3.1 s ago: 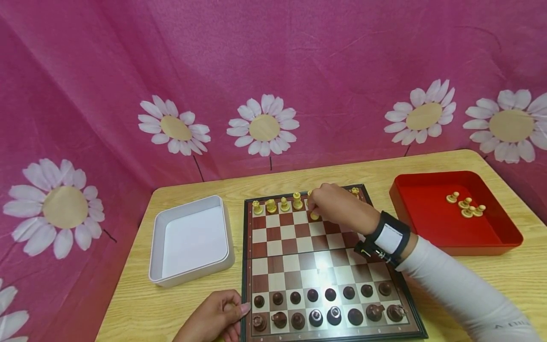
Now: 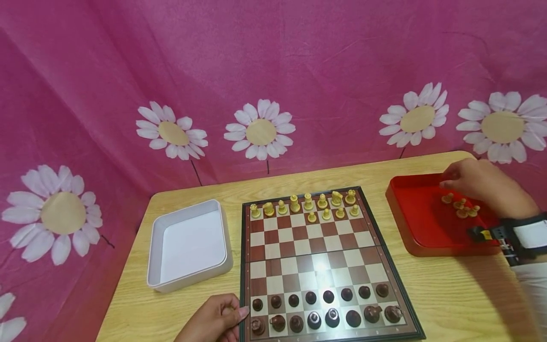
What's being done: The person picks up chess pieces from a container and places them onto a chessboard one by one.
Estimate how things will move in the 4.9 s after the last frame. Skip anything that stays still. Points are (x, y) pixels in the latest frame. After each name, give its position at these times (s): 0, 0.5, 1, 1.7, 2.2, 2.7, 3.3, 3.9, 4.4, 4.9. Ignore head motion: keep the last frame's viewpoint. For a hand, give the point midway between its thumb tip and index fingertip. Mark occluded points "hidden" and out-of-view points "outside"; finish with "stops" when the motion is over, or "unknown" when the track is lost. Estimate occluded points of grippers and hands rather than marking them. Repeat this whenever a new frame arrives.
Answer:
cream chess pawn: (447, 199) (447, 199) (445, 199) (446, 197) (444, 191) (424, 182) (382, 181) (336, 196) (310, 208) (298, 216)
right hand: (441, 182) (438, 195) (434, 194) (438, 198) (442, 185) (419, 176) (381, 177) (334, 193) (312, 205) (302, 213)

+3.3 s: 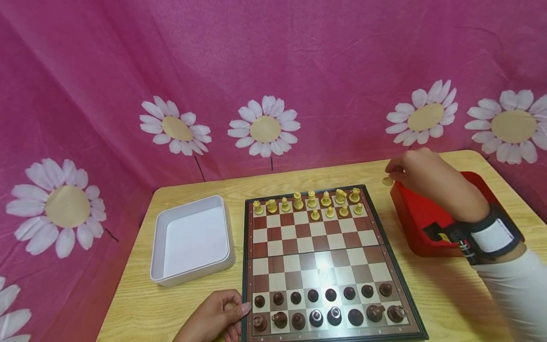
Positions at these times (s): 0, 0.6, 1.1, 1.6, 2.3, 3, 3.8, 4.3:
cream chess pawn: (388, 181) (341, 195) (314, 206) (302, 214) stops
right hand: (387, 176) (338, 192) (316, 204) (305, 211) (303, 215) (304, 214) (329, 189) (370, 177)

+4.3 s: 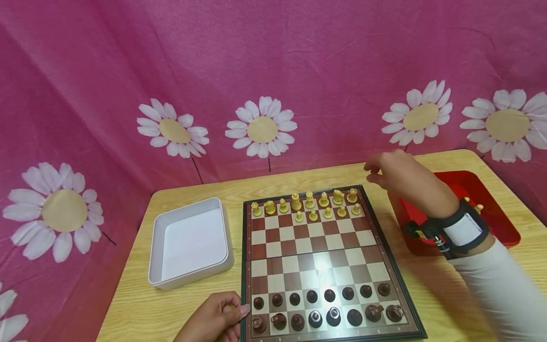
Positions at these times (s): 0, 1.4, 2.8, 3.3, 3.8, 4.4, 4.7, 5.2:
cream chess pawn: (465, 200) (465, 200) hidden hidden (445, 192) (410, 185) (397, 185) (370, 190)

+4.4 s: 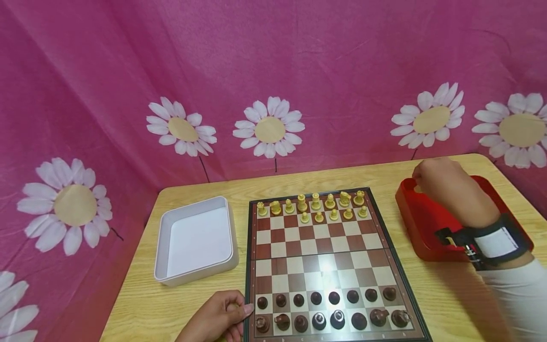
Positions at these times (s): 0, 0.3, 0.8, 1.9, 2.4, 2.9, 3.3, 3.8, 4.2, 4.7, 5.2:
cream chess pawn: (419, 188) (406, 188) (378, 192) (340, 202) (318, 206) (299, 211) (291, 215) (289, 218) stops
right hand: (414, 181) (403, 183) (377, 191) (338, 201) (318, 204) (301, 209) (295, 211) (293, 213) stops

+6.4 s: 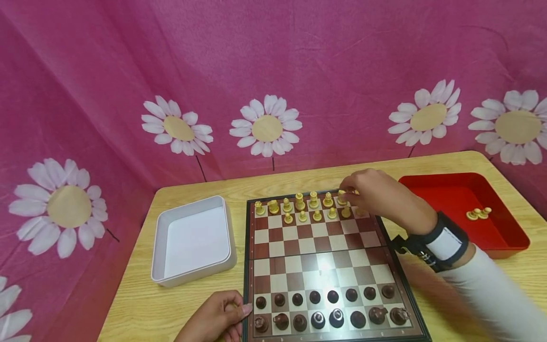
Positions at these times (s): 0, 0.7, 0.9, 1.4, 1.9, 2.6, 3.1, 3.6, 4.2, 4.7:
cream chess pawn: (473, 215) (473, 215) (473, 215) (473, 215) (473, 215) (472, 215) (473, 214) (473, 215) (468, 205) (446, 197)
right hand: (342, 196) (388, 192) (405, 193) (439, 201) (464, 206) (469, 213) (469, 211) (467, 213) (464, 207) (441, 197)

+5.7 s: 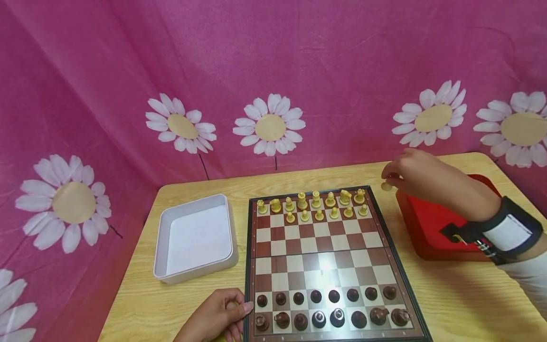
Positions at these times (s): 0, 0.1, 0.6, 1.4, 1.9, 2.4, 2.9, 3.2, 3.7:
cream chess pawn: (387, 185) (378, 186) (334, 190) (298, 201) (281, 208) (276, 215) (277, 221) stops
right hand: (382, 184) (375, 184) (333, 186) (299, 198) (284, 205) (277, 211) (277, 217) stops

